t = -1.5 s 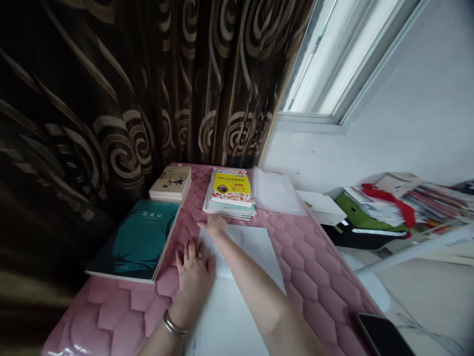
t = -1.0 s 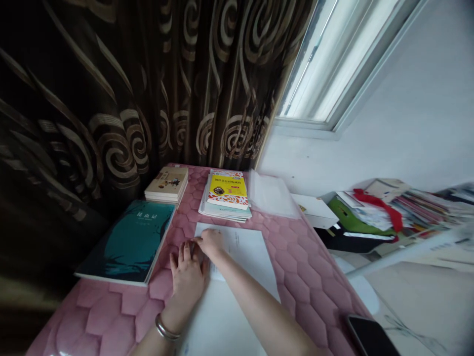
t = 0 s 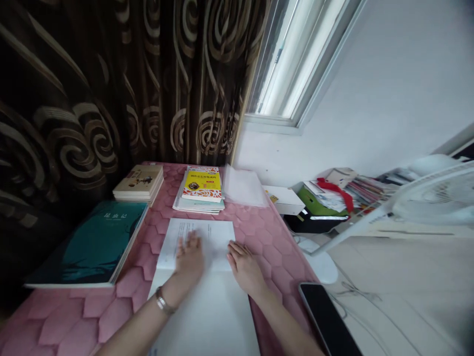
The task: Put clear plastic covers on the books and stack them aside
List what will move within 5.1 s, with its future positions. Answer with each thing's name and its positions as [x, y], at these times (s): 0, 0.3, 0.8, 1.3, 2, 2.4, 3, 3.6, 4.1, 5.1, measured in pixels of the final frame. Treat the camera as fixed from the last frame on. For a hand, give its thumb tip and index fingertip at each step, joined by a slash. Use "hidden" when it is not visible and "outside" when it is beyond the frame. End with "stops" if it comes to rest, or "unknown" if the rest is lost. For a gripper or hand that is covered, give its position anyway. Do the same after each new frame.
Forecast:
blue math textbook with clear plastic cover: [200, 272] [200, 272] [200, 272] [200, 272] [200, 272] [200, 272] [200, 272] [200, 272] [199, 273] [218, 259]
left hand: [195, 253]/[200, 240] [239, 257]/[233, 242] [239, 259]/[234, 242] [239, 258]/[234, 242] [216, 258]/[204, 241] [192, 258]/[180, 241] [180, 234]/[180, 222] [210, 341]/[215, 314] [203, 352]/[215, 336] [166, 255]/[178, 243]
right hand: [231, 254]/[225, 247] [237, 242]/[236, 242] [230, 220]/[234, 223] [231, 223]/[235, 226] [217, 229]/[213, 219] [208, 230]/[208, 222] [190, 234]/[191, 222] [188, 234]/[189, 224] [194, 231]/[200, 224] [258, 243]/[265, 254]

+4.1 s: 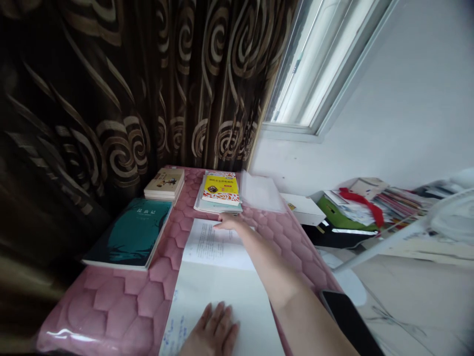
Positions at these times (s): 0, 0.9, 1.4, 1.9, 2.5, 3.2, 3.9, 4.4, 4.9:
blue math textbook with clear plastic cover: [221, 268] [238, 257] [240, 255] [226, 255] [218, 254] stops
left hand: [227, 340]/[238, 326] [190, 249]/[200, 239] [188, 250]/[203, 241] [187, 248]/[195, 238] [196, 253]/[193, 237] [195, 251]/[192, 236] [191, 245]/[194, 241] [190, 244]/[193, 240] [206, 258]/[213, 245]
right hand: [214, 230]/[219, 224] [278, 245]/[285, 257] unknown

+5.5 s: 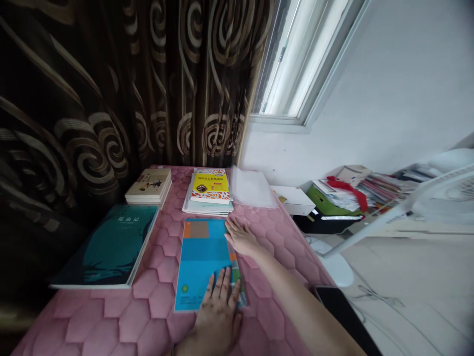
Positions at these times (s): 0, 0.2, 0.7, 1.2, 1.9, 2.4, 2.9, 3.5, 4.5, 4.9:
blue math textbook with clear plastic cover: [208, 261] [208, 261] [208, 261] [211, 261] [226, 247] [219, 260] [214, 261] stops
left hand: [236, 313]/[242, 280] [232, 305]/[237, 281] [183, 256]/[177, 250] [198, 244]/[191, 246] [201, 244]/[196, 233] [197, 239]/[193, 249] [199, 249]/[203, 236] [193, 233]/[188, 221] [197, 246]/[202, 235] [208, 257]/[211, 239]
right hand: [225, 235]/[225, 223] [225, 229]/[225, 218] [228, 268]/[227, 249] [227, 265]/[227, 248] [239, 227]/[234, 219] [230, 230]/[228, 234] [237, 237]/[236, 236] unknown

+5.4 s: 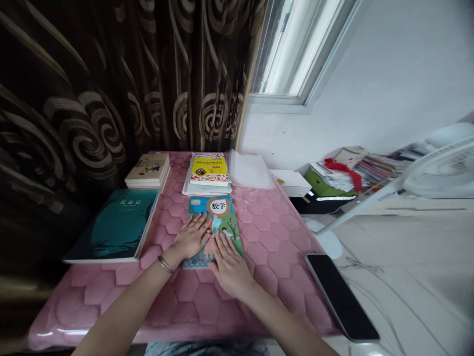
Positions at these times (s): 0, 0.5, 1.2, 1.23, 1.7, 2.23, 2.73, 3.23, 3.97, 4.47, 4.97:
blue math textbook with clear plastic cover: [213, 229] [213, 229] [213, 229] [213, 229] [213, 229] [213, 229] [213, 229] [213, 229] [216, 231] [209, 252] [215, 218]
left hand: [207, 234]/[210, 219] [189, 251]/[197, 240] [204, 271]/[208, 264] [205, 270]/[208, 266] [189, 269]/[191, 272] [193, 270]/[199, 262] [193, 269]/[193, 271] [187, 268]/[188, 273] [194, 236]/[195, 233] [191, 228]/[191, 227] [208, 199]/[204, 195]
right hand: [210, 263]/[210, 240] [243, 255]/[232, 244] [213, 274]/[209, 269] [210, 274]/[207, 269] [236, 268]/[232, 267] [227, 272]/[223, 267] [227, 267]/[225, 268] [248, 267]/[240, 267] [227, 219]/[228, 215] [229, 214]/[230, 215] [239, 200]/[241, 199]

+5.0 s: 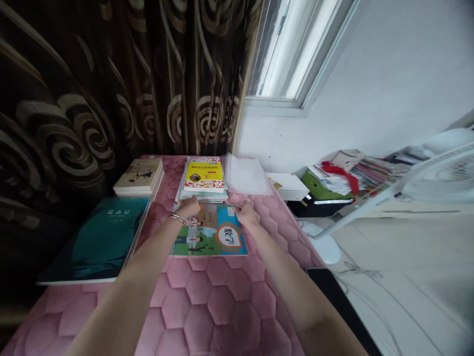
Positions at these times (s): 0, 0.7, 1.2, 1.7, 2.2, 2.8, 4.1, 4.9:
left hand: [202, 207]/[199, 202] [168, 234]/[171, 229] [169, 235]/[172, 230] [202, 256]/[206, 253] [177, 253]/[178, 255] [164, 252]/[169, 248] [175, 252]/[180, 250] [163, 252]/[172, 236]
right hand: [235, 207]/[237, 207] [241, 235]/[235, 229] [242, 235]/[237, 229] [205, 258]/[203, 254] [231, 252]/[230, 257] [245, 253]/[242, 255] [236, 252]/[232, 250] [248, 252]/[240, 238]

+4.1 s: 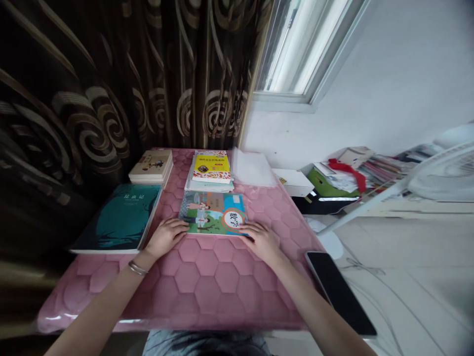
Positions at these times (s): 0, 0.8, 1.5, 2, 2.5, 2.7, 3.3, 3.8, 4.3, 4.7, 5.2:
blue math textbook with clear plastic cover: [213, 213] [213, 213] [213, 213] [212, 213] [213, 216] [215, 232] [218, 218] [216, 224] stops
left hand: [185, 232]/[189, 231] [174, 232]/[182, 218] [164, 234]/[175, 215] [220, 238]/[223, 226] [220, 240]/[225, 231] [216, 257]/[224, 246] [196, 225]/[201, 223] [187, 226]/[200, 226] [209, 264]/[215, 251] [212, 261]/[214, 255] [190, 260]/[193, 261]
right hand: [241, 235]/[237, 233] [252, 235]/[246, 222] [261, 236]/[246, 226] [226, 207]/[222, 204] [219, 199]/[220, 200] [214, 206]/[219, 208] [230, 210]/[234, 214] [233, 214]/[230, 205] [224, 253]/[219, 250] [218, 260]/[219, 261] [245, 258]/[243, 260]

